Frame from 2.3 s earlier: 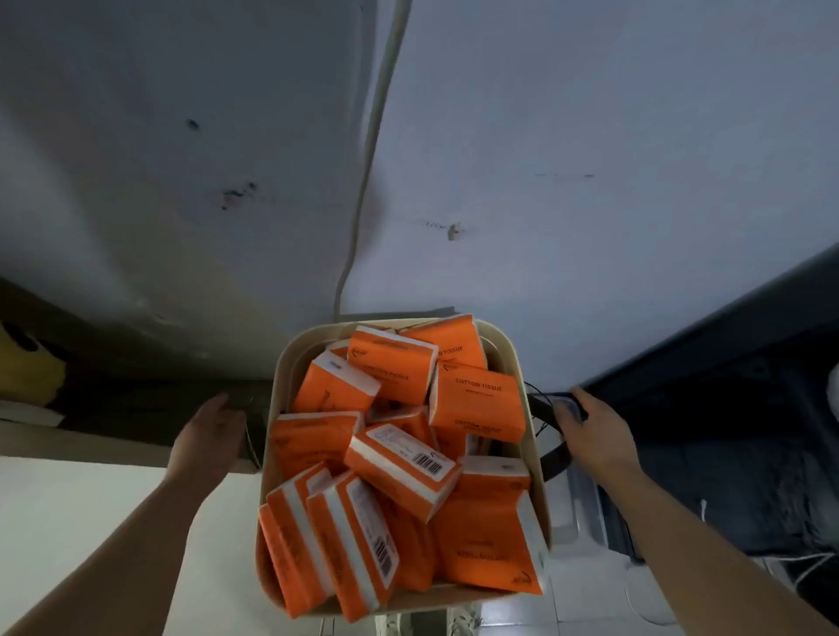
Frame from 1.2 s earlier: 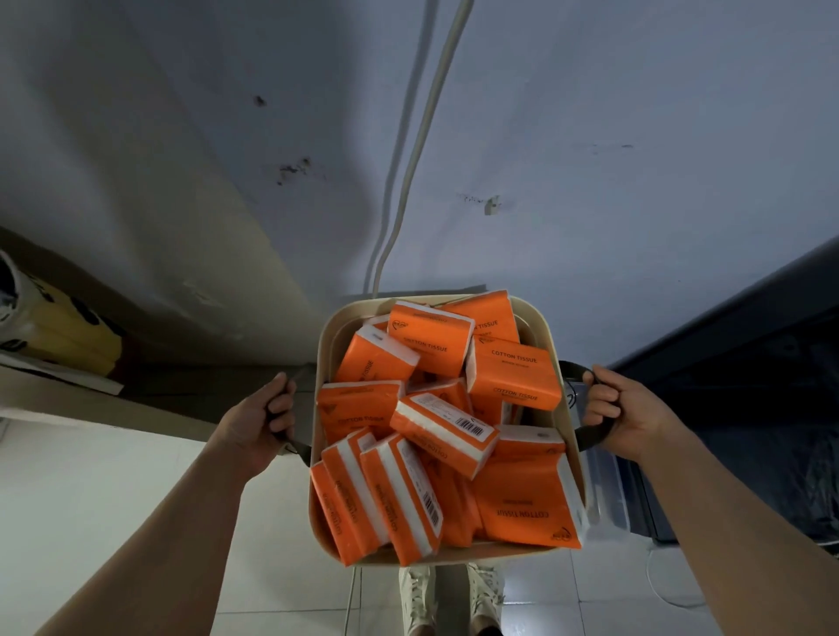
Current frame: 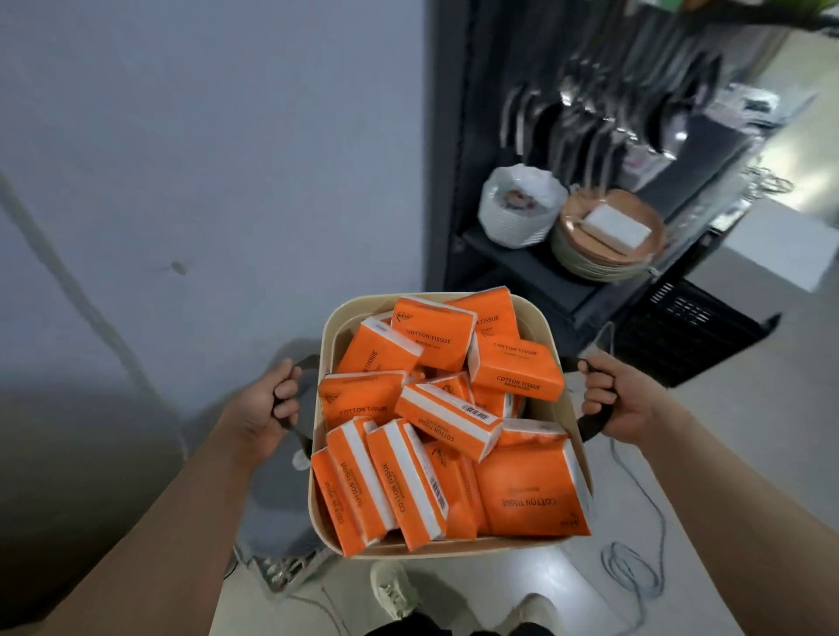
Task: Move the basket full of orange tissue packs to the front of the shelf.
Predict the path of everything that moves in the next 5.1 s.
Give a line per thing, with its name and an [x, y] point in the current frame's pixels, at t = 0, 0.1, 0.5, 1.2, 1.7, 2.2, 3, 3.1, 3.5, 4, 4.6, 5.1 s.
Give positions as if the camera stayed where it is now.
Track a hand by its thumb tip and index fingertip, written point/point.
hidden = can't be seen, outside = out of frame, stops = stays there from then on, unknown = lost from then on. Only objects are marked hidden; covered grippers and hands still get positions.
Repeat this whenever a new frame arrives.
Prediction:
beige basket with dark handles: [448, 425] [491, 429] [692, 474] outside outside outside outside outside outside hidden hidden hidden
orange tissue pack: [408, 483] [450, 484] [640, 512] outside outside outside outside outside outside outside hidden hidden
orange tissue pack: [448, 420] [493, 424] [695, 467] outside outside outside outside outside outside hidden hidden hidden
orange tissue pack: [361, 477] [406, 474] [611, 489] outside outside outside outside outside outside outside hidden hidden
orange tissue pack: [450, 386] [497, 389] [716, 437] outside outside outside outside outside hidden hidden hidden hidden
orange tissue pack: [336, 504] [381, 498] [582, 507] outside outside outside outside outside outside outside hidden hidden
orange tissue pack: [362, 396] [407, 392] [616, 410] outside outside outside outside outside outside hidden hidden hidden
orange tissue pack: [380, 348] [428, 345] [644, 368] outside outside outside outside outside outside hidden hidden hidden
orange tissue pack: [434, 332] [482, 335] [704, 372] outside outside outside outside outside hidden hidden hidden hidden
left hand: [288, 363]/[297, 374] [337, 353]/[347, 366] [546, 348]/[557, 363] outside outside outside outside outside outside unknown
right hand: [585, 356]/[584, 368] [639, 372]/[638, 384] outside outside outside outside unknown

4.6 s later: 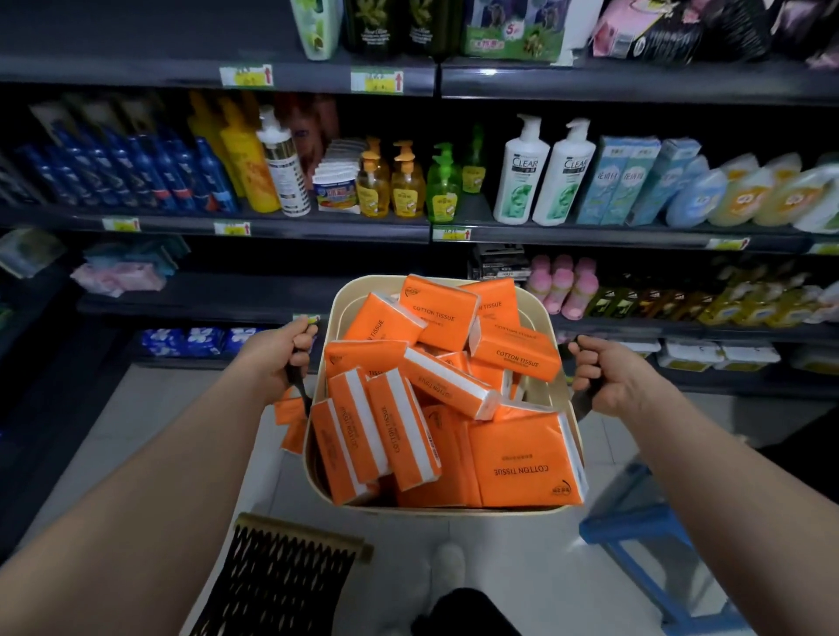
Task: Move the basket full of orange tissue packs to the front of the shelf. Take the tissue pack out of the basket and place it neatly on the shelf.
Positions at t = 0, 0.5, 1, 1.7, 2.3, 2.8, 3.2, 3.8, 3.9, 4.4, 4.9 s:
beige basket with dark handles: [443, 396] [464, 348] [488, 340] [462, 368] [443, 428] [442, 433] [439, 427] [442, 420] stops
orange tissue pack: [402, 428] [437, 364] [458, 335] [408, 339] [402, 411] [408, 425] [402, 422] [400, 416] [400, 416] [399, 420] [383, 380]
orange tissue pack: [448, 382] [476, 322] [498, 305] [451, 329] [438, 405] [437, 420] [430, 418] [422, 415] stops
orange tissue pack: [358, 424] [401, 359] [425, 324] [389, 314] [387, 391] [396, 409] [390, 408] stops
orange tissue pack: [452, 361] [480, 301] [504, 287] [463, 313] [449, 391] [445, 409] [437, 410] [434, 411] [434, 411] [434, 411] hidden
orange tissue pack: [334, 452] [379, 384] [403, 344] [370, 320] [372, 394] [384, 410] stops
orange tissue pack: [364, 358] [403, 305] [435, 280] [419, 284] [414, 365] [418, 387] [411, 388] [404, 389] [404, 389] hidden hidden
orange tissue pack: [384, 320] [420, 270] [455, 252] [445, 266] [435, 352] [434, 377] [426, 379] [416, 383] stops
orange tissue pack: [439, 311] [466, 261] [496, 252] [479, 282] [461, 365] [456, 388] [448, 389] [438, 391] stops
left hand: [308, 317]/[319, 332] [358, 267]/[366, 278] [401, 244]/[405, 254] [410, 251]/[409, 260] [407, 336]/[405, 344] [411, 363]/[409, 370] [406, 365]/[405, 372] [402, 371]/[401, 368] [402, 381]/[401, 378] [409, 411]/[406, 403] [384, 373]/[383, 360]
right hand: [575, 340]/[572, 348] [579, 288]/[581, 291] [601, 289]/[600, 290] [551, 359]/[542, 356] [512, 433]/[504, 431] [495, 444]/[488, 442] [488, 440]/[481, 439] [466, 430]/[483, 436] [452, 426]/[471, 428] [423, 424]/[444, 418] [424, 418]/[432, 411]

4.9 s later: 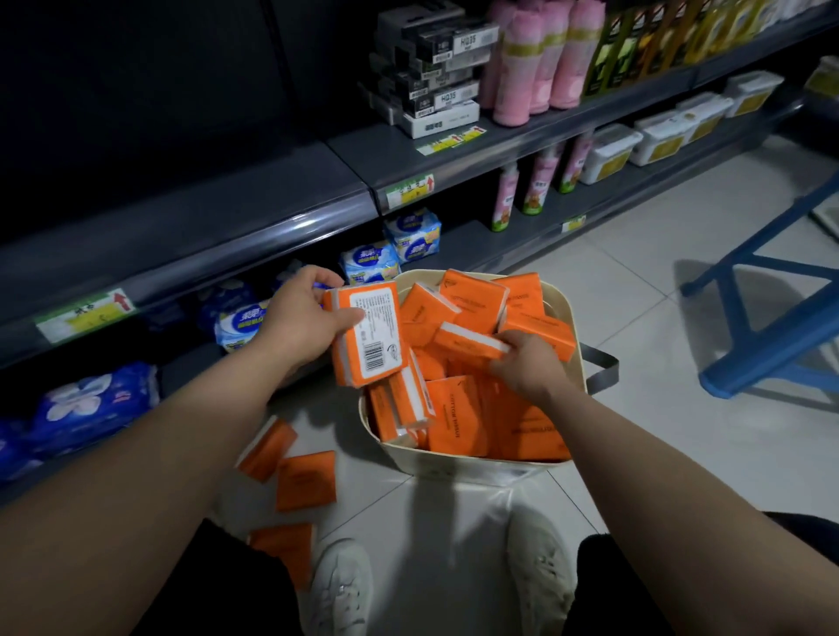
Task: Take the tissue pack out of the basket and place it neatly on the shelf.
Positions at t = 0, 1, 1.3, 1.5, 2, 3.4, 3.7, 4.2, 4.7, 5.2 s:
orange tissue pack: [366, 333] outside outside outside outside outside stops
orange tissue pack: [472, 345] [186, 163] [30, 169] outside outside outside outside outside stops
left hand: [361, 312]/[343, 285] outside outside outside outside outside outside outside outside [347, 301]/[342, 284]
right hand: [488, 359]/[486, 339] [225, 153]/[221, 149] [71, 162]/[66, 155] [3, 157]/[9, 146] outside outside outside outside [151, 247]/[162, 189] [440, 290]/[448, 252]

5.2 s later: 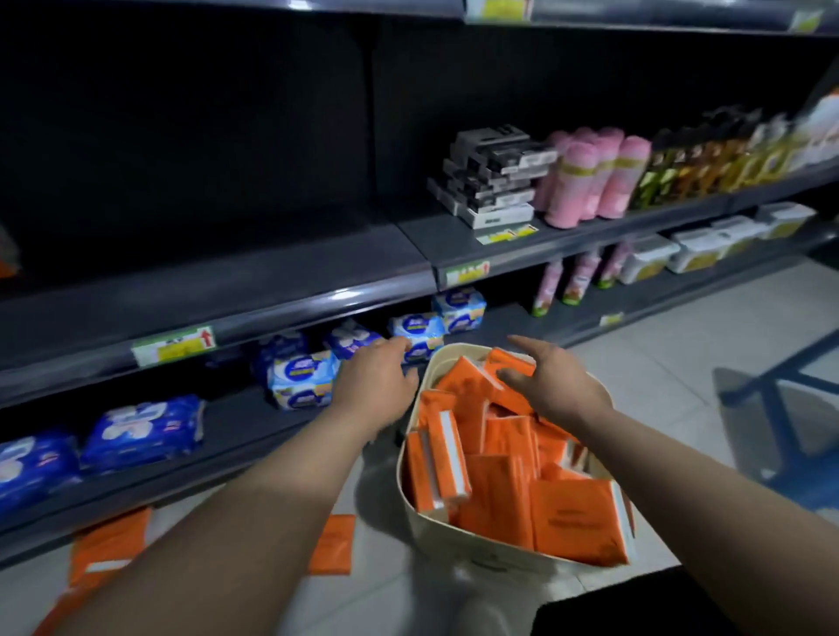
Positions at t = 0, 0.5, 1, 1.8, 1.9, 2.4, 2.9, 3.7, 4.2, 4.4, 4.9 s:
orange tissue pack: [447, 454] [451, 459] [413, 404] [272, 358] [222, 350] outside outside outside outside outside outside
orange tissue pack: hidden [514, 435] [513, 436] [421, 358] [383, 346] [155, 295] [98, 271] [75, 252] [50, 268] [5, 275] outside
left hand: [412, 367]/[407, 350] [465, 431]/[447, 424] [417, 392]/[404, 364] [264, 354]/[265, 337] [213, 356]/[206, 318] outside outside outside outside outside outside
right hand: [499, 369]/[508, 335] [525, 419]/[527, 389] [497, 468]/[504, 445] [422, 339]/[447, 337] [382, 320]/[406, 317] [127, 242]/[153, 217] [93, 219]/[113, 217] [41, 215]/[61, 221] [48, 264]/[24, 236] [4, 267]/outside outside

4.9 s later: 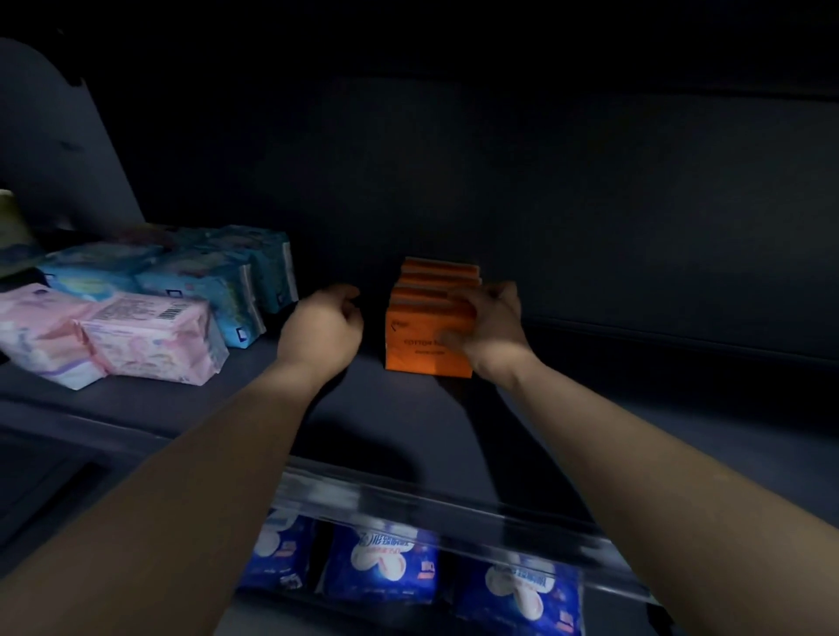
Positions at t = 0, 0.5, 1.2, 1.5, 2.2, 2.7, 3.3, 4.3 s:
orange tissue pack: outside outside outside outside outside outside outside [593, 606]
left hand: [351, 307]/[355, 286] [432, 323]/[436, 299] outside outside outside outside outside [544, 597]/[543, 477]
right hand: [437, 331]/[448, 290] [560, 358]/[570, 308] outside unknown

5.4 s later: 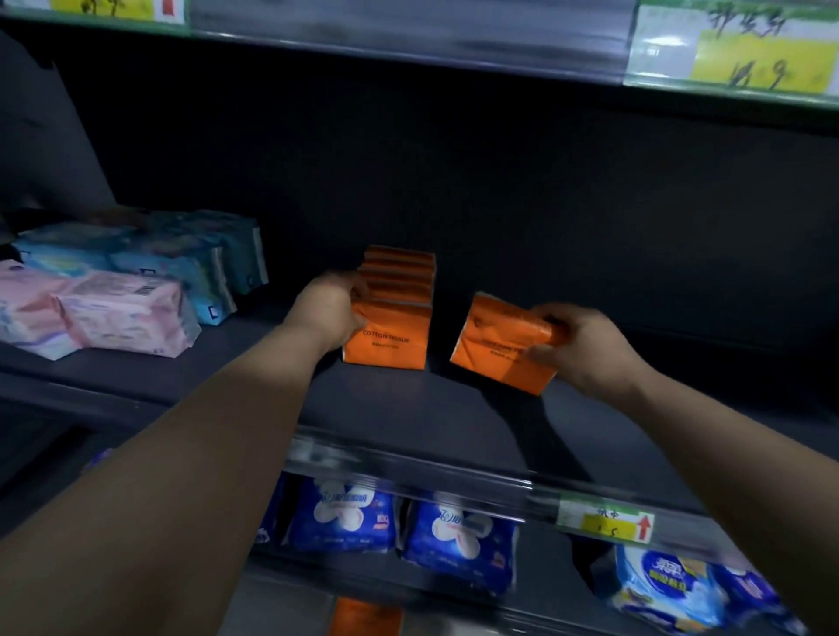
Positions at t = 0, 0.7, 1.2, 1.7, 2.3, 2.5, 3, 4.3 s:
orange tissue pack: [388, 334] [376, 333] [381, 317] [381, 317] [381, 317] [381, 317] hidden hidden
orange tissue pack: [509, 344] [437, 364] [370, 356] [380, 365] [380, 365] [380, 365] hidden hidden
left hand: [366, 315]/[368, 289] [345, 311]/[356, 289] [291, 312]/[304, 301] [354, 318]/[362, 304] [741, 563]/[726, 518] outside outside outside
right hand: [527, 353]/[522, 320] [456, 371]/[458, 331] [385, 360]/[421, 320] [467, 364]/[486, 314] outside outside outside outside

